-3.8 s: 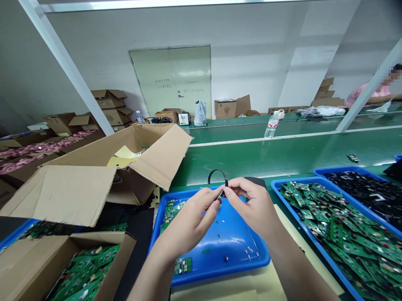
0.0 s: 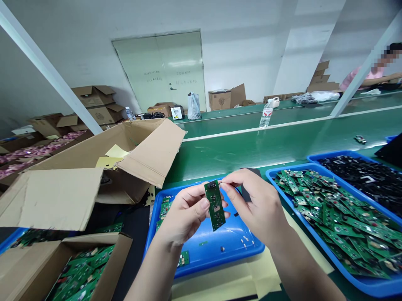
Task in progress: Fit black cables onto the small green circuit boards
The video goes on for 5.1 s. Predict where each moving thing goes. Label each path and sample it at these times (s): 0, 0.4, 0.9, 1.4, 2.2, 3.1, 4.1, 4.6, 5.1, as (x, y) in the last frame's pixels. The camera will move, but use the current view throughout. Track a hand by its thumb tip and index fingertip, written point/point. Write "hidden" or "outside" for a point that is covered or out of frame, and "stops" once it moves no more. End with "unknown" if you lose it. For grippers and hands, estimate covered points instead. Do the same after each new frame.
small green circuit board: (215, 205) (216, 200) (213, 211) (210, 195) (212, 196) (212, 191) (212, 192) (212, 189) (211, 194)
flat black cable strip: (237, 214) hidden hidden hidden (239, 219) (237, 217) (243, 221) (235, 222) (227, 217)
left hand: (212, 203)/(224, 191) (215, 205)/(223, 188) (213, 210)/(224, 210) (208, 199)/(214, 185) (203, 197)/(211, 188) (214, 200)/(214, 183) (215, 204)/(214, 180) (210, 197)/(220, 177) (208, 192)/(217, 182)
right hand: (228, 184)/(221, 189) (227, 184)/(222, 189) (228, 186)/(216, 193) (277, 161)/(272, 148) (219, 202)/(210, 180) (215, 202)/(216, 189) (217, 198)/(216, 200) (218, 194)/(217, 202) (217, 190)/(216, 201)

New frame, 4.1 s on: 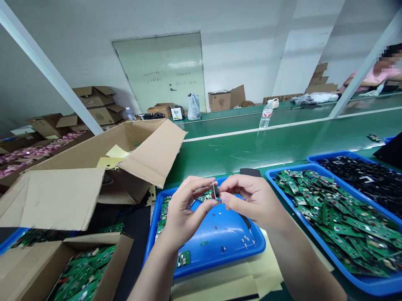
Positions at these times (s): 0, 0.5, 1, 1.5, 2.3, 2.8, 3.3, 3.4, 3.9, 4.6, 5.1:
small green circuit board: (214, 191) (214, 188) (213, 194) (215, 192) (207, 187) (205, 187) (271, 191) (308, 203) hidden hidden hidden
small green circuit board: hidden hidden hidden hidden hidden hidden hidden hidden (189, 198) (188, 192) (187, 187)
flat black cable strip: (245, 220) (237, 220) (229, 216) (228, 202) (226, 182) (226, 191) hidden hidden hidden hidden (208, 187)
left hand: (217, 203)/(216, 180) (212, 196)/(222, 177) (210, 192)/(219, 182) (213, 193)/(220, 184) (200, 180)/(199, 171) (192, 173)/(192, 169) (200, 193)/(195, 191) (193, 195)/(188, 194) (190, 199)/(187, 198) (197, 200)/(193, 197) (197, 186)/(191, 187)
right hand: (219, 197)/(218, 199) (219, 193)/(219, 201) (218, 189)/(217, 201) (222, 185)/(221, 194) (214, 192)/(223, 181) (209, 199)/(219, 187) (275, 197)/(283, 196) (305, 197)/(311, 199) (363, 203)/(365, 203) (233, 205)/(229, 205) (207, 178)/(203, 176)

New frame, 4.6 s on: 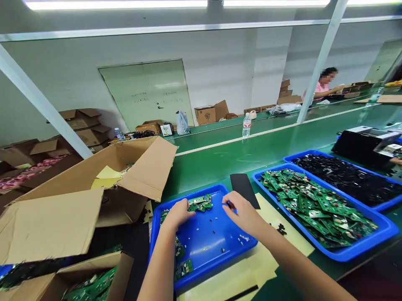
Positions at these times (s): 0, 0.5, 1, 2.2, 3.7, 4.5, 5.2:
small green circuit board: (186, 202) (186, 195) (190, 198) (188, 198) (199, 210) (200, 210) (202, 208)
flat black cable strip: hidden (204, 192) (201, 203) (203, 197) (205, 197) stops
left hand: (195, 209)/(191, 207) (194, 192)/(189, 195) (203, 192)/(196, 200) (196, 190)/(196, 197) (203, 197)/(207, 209) (202, 199)/(208, 210) (205, 194)/(207, 208)
right hand: (227, 207)/(223, 208) (201, 185)/(198, 184) (203, 190)/(198, 193) (202, 196)/(203, 204) (211, 200)/(214, 210) (212, 198)/(216, 209) (214, 195)/(215, 204)

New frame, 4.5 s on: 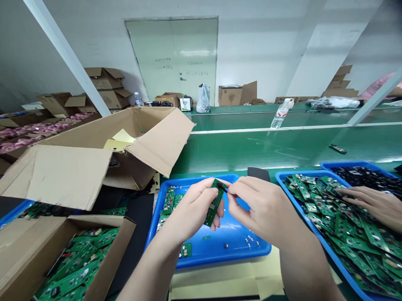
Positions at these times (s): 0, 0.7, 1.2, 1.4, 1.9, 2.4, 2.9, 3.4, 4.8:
small green circuit board: (214, 202) (217, 201) (219, 202) (219, 202) (218, 199) (222, 194) (227, 187) (226, 187) (222, 184)
flat black cable strip: (224, 188) (225, 186) (225, 179) (225, 176) (225, 169) (225, 170) (228, 171) (229, 172) (234, 206)
left hand: (219, 190)/(225, 206) (224, 185)/(224, 203) (227, 188)/(222, 216) (227, 189)/(222, 216) (223, 184)/(224, 204) (226, 188)/(224, 209) (228, 190)/(223, 210) (225, 189)/(226, 204) (217, 187)/(229, 162)
right hand: (233, 193)/(234, 206) (235, 188)/(233, 198) (234, 181)/(230, 190) (234, 179)/(219, 177) (235, 183)/(230, 187) (230, 182)/(226, 180) (233, 179)/(230, 186) (233, 179)/(228, 179) (229, 201)/(235, 211)

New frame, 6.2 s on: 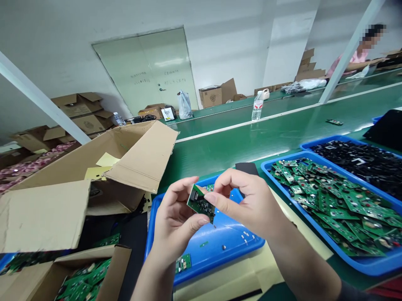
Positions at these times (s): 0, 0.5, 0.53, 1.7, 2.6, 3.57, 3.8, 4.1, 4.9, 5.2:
small green circuit board: (202, 203) (199, 208) (200, 209) (208, 222) (199, 202) (202, 207) (203, 207) (202, 206) (206, 201) (204, 200)
flat black cable strip: hidden hidden hidden hidden (209, 218) (213, 213) (214, 213) (211, 209) (217, 207) (216, 208)
left hand: (209, 217)/(198, 181) (198, 217)/(200, 189) (198, 218)/(200, 190) (213, 231)/(210, 214) (191, 203)/(193, 198) (206, 215)/(204, 198) (207, 218)/(205, 199) (208, 216)/(206, 196) (200, 203)/(203, 194) (201, 205)/(202, 193)
right hand: (207, 197)/(215, 202) (213, 189)/(211, 193) (213, 188)/(211, 193) (216, 206)/(203, 209) (204, 218)/(210, 223) (209, 215)/(223, 228) (209, 216)/(222, 229) (209, 212)/(221, 225) (215, 208)/(222, 219) (214, 208)/(222, 219)

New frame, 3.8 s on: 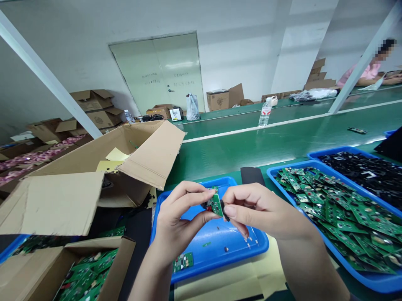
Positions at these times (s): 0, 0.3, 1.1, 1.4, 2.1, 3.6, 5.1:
small green circuit board: (215, 203) (214, 202) (216, 198) (215, 197) (216, 196) (215, 210) (213, 193)
flat black cable strip: (225, 210) (222, 206) (228, 205) (227, 205) (221, 198) (219, 192) (214, 193)
left hand: (218, 214)/(218, 195) (218, 213)/(218, 193) (210, 200)/(214, 191) (211, 202)/(214, 190) (222, 215)/(219, 193) (224, 211)/(221, 200) (220, 202)/(212, 188)
right hand: (220, 212)/(233, 225) (221, 208)/(232, 221) (226, 206)/(232, 217) (225, 205)/(232, 216) (219, 199)/(224, 209) (227, 191)/(219, 197) (213, 191)/(215, 192)

